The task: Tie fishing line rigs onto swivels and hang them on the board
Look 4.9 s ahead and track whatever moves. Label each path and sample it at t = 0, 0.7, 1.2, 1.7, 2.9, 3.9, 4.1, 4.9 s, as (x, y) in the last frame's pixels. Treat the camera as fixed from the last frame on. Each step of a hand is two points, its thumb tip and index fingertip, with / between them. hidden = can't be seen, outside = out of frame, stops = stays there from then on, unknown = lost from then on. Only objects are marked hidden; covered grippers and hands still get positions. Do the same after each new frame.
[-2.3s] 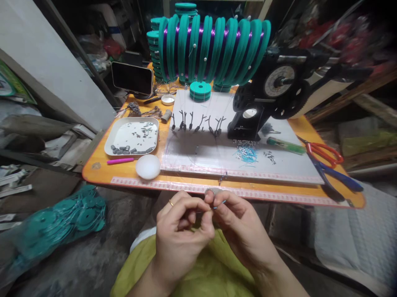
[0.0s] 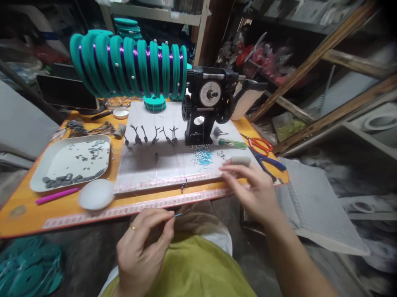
fishing line rig with thin blue sleeve: (177, 215) (178, 215) (179, 215) (179, 216) (177, 220) (179, 226) (179, 225) (182, 226)
small metal swivel: hidden (225, 164) (227, 170) (229, 174) (183, 219) (182, 224) (181, 225) (187, 225)
left hand: (169, 218)/(173, 218) (170, 219)/(173, 218) (170, 219)/(173, 219) (170, 220)/(173, 220) (168, 224)/(171, 223) (173, 228)/(179, 229) stops
right hand: (223, 178)/(216, 173) (230, 165)/(226, 165) (234, 170)/(225, 171) (238, 178)/(229, 172) (189, 216)/(186, 215) (186, 225)/(185, 223) (185, 227)/(186, 215) (193, 222)/(191, 225)

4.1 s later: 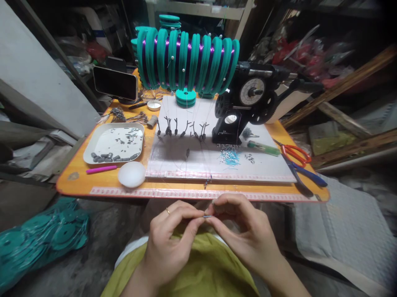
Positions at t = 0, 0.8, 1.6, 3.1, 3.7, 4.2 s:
fishing line rig with thin blue sleeve: (205, 216) (209, 217) (206, 198) (211, 195) (211, 195) (207, 194)
left hand: (198, 218)/(204, 219) (201, 217)/(207, 217) (183, 197)/(188, 195) (190, 198)/(196, 197) (189, 196)/(193, 195) (182, 196)/(189, 193)
right hand: (210, 219)/(214, 208) (220, 217)/(219, 218) (232, 199)/(228, 193) (233, 217)/(227, 194) stops

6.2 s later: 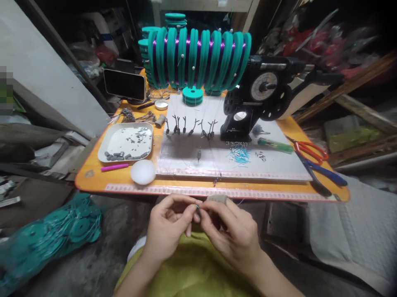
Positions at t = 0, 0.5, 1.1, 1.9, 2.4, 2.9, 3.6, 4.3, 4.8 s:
fishing line rig with thin blue sleeve: (198, 207) (193, 203) (186, 208) (193, 203) (197, 201) (206, 204) (221, 207) (207, 195) (202, 189)
small metal swivel: (198, 211) hidden hidden hidden hidden (206, 206) (223, 212) hidden hidden
left hand: (195, 206)/(195, 203) (190, 211)/(191, 208) (184, 207)/(179, 209) (191, 205)/(192, 209) (195, 206)/(195, 212) (205, 209)/(206, 215) (224, 208)/(218, 216) (204, 198)/(203, 204) (197, 198)/(204, 200)
right hand: (204, 210)/(200, 208) (202, 209)/(197, 208) (195, 209)/(183, 206) (213, 199)/(201, 184) (269, 206)/(271, 198) (235, 234)/(222, 233) (261, 225)/(253, 220) (221, 191)/(212, 186) (208, 180)/(201, 184)

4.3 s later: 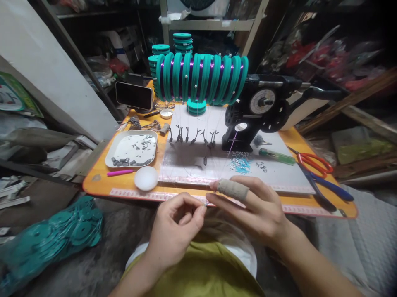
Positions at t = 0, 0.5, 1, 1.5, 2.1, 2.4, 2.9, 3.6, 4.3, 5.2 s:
fishing line rig with thin blue sleeve: (207, 205) (201, 198) (206, 205) (211, 209) (219, 215) (231, 220) (241, 224) (216, 212) (218, 219) (219, 222)
small metal swivel: hidden hidden hidden hidden (220, 217) (233, 224) (241, 227) hidden hidden hidden
left hand: (204, 207)/(202, 213) (197, 206)/(203, 209) (206, 208)/(202, 217) (203, 218)/(215, 215) (223, 216)/(218, 223) (237, 222)/(231, 222) (245, 226)/(238, 235) (209, 222)/(218, 223) (223, 221)/(209, 229) (220, 222)/(209, 232)
right hand: (220, 201)/(211, 196) (208, 189)/(201, 193) (209, 215)/(208, 218) (217, 199)/(206, 204) (222, 224)/(218, 222) (252, 234)/(235, 223) (264, 243)/(250, 232) (225, 210)/(214, 215) (223, 231)/(224, 237) (226, 231)/(224, 235)

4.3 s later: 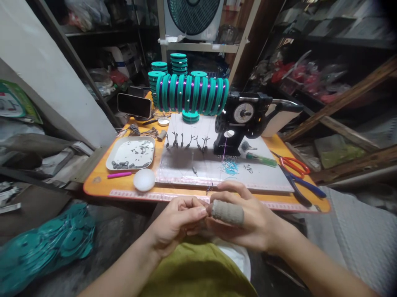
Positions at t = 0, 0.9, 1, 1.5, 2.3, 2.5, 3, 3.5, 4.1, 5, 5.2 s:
fishing line rig with thin blue sleeve: (207, 210) (208, 212) (206, 210) (213, 205) (213, 205) (210, 214) (211, 212) (209, 215) (209, 214) (208, 215) (211, 218)
left hand: (211, 210)/(200, 220) (209, 211)/(200, 222) (209, 210)/(199, 221) (209, 218)/(219, 223) (208, 222)/(218, 226) (208, 215)/(203, 226) (206, 221)/(212, 225) (209, 211)/(200, 225) (208, 216)/(205, 227) (209, 215)/(202, 228) (213, 215)/(203, 229)
right hand: (211, 219)/(212, 224) (213, 219)/(212, 222) (211, 222)/(213, 223) (207, 191)/(205, 196) (211, 194)/(206, 199) (218, 213)/(210, 213) (212, 202)/(209, 206) (213, 224)/(217, 225) (214, 212)/(208, 212) unknown

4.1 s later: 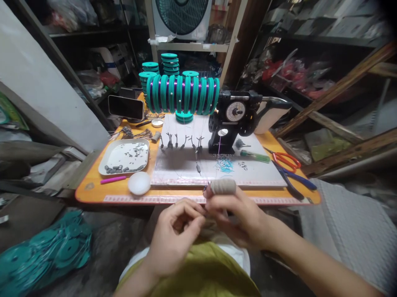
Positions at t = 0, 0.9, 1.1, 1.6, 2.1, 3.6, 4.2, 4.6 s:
fishing line rig with thin blue sleeve: (205, 214) (205, 215) (207, 218) (208, 206) (200, 213) (203, 203) stops
small metal swivel: (204, 216) (204, 216) hidden hidden hidden (200, 203) (202, 195) (200, 198)
left hand: (204, 216)/(202, 227) (205, 215)/(199, 228) (209, 215)/(199, 229) (204, 225)/(214, 222) (194, 214)/(198, 223) (202, 202)/(205, 202) (203, 205)/(203, 196) (203, 202)/(203, 200)

